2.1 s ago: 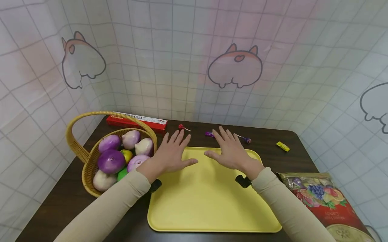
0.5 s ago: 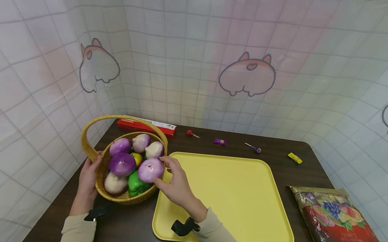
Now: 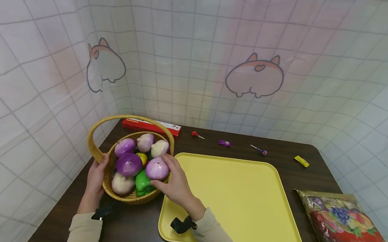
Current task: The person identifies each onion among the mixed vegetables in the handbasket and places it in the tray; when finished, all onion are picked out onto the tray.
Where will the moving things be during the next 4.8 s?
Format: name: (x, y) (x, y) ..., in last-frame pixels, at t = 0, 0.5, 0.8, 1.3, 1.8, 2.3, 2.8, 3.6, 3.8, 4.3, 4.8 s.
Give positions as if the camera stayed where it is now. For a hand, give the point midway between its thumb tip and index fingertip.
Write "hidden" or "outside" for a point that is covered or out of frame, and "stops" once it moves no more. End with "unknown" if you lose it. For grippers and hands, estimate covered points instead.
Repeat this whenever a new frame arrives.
purple onion: (157, 169) (158, 170) (169, 165) (191, 158) (208, 152) (202, 159) (188, 165) (185, 164) stops
right hand: (158, 166) (157, 167) (168, 162) (189, 156) (206, 150) (200, 157) (188, 162) (187, 163) (187, 163) (190, 161) (183, 158)

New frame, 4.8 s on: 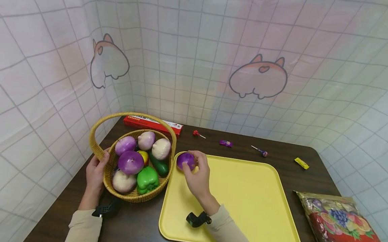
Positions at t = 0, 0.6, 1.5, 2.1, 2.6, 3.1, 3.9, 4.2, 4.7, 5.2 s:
purple and white onion: (131, 163) (131, 163) (129, 162) (128, 162) (144, 167) (170, 169) (217, 161) (217, 158) (214, 162) (210, 164)
right hand: (185, 157) (140, 167) (130, 160) (130, 160) (143, 165) (172, 168) (216, 157) (217, 156) (214, 158) (210, 161)

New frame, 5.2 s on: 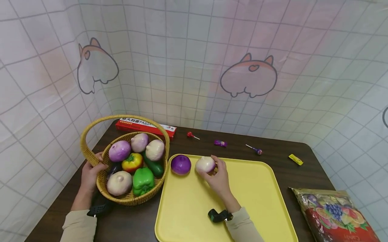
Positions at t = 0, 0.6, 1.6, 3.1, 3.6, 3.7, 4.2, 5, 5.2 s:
white onion with purple base: (155, 150) (155, 150) (155, 150) (155, 150) (151, 148) (150, 149) (144, 150) (139, 153) (140, 155)
right hand: (205, 162) (205, 163) (205, 164) (149, 156) (148, 146) (148, 146) (146, 147) (141, 150) (141, 152)

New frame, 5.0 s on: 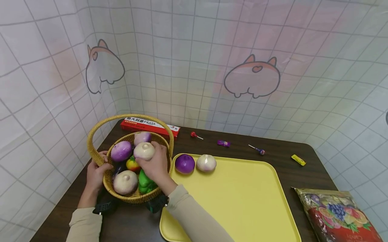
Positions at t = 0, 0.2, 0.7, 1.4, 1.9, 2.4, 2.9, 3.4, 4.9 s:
white onion with purple base: (144, 152) (145, 153) (161, 164) (194, 171) (221, 164) (231, 163) (231, 165) (231, 166) (229, 168)
right hand: (146, 149) (146, 150) (161, 161) (192, 169) (219, 162) (229, 159) (230, 162) stops

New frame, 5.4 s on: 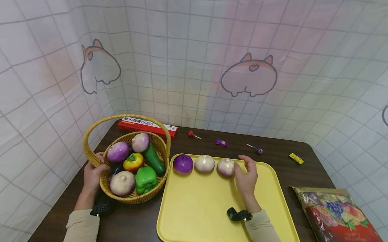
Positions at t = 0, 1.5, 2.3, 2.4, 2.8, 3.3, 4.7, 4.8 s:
pale lilac and white onion: (140, 143) (140, 143) (140, 141) (140, 141) (141, 140) (140, 141) (134, 157) (136, 160)
right hand: (235, 158) (138, 149) (141, 140) (141, 139) (143, 138) (142, 137) (135, 151) (136, 154)

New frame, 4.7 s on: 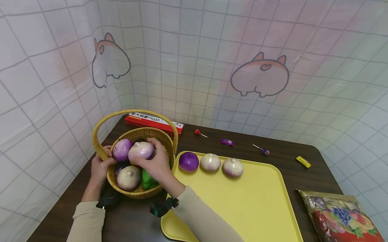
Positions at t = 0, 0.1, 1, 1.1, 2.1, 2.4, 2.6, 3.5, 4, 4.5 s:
pale lilac and white onion: (141, 153) (143, 155) (183, 176) (187, 178) (194, 184) (192, 183) (190, 184) (186, 184) stops
right hand: (143, 147) (144, 150) (183, 170) (187, 172) (192, 179) (192, 180) (191, 181) (189, 181) (193, 178) (176, 167)

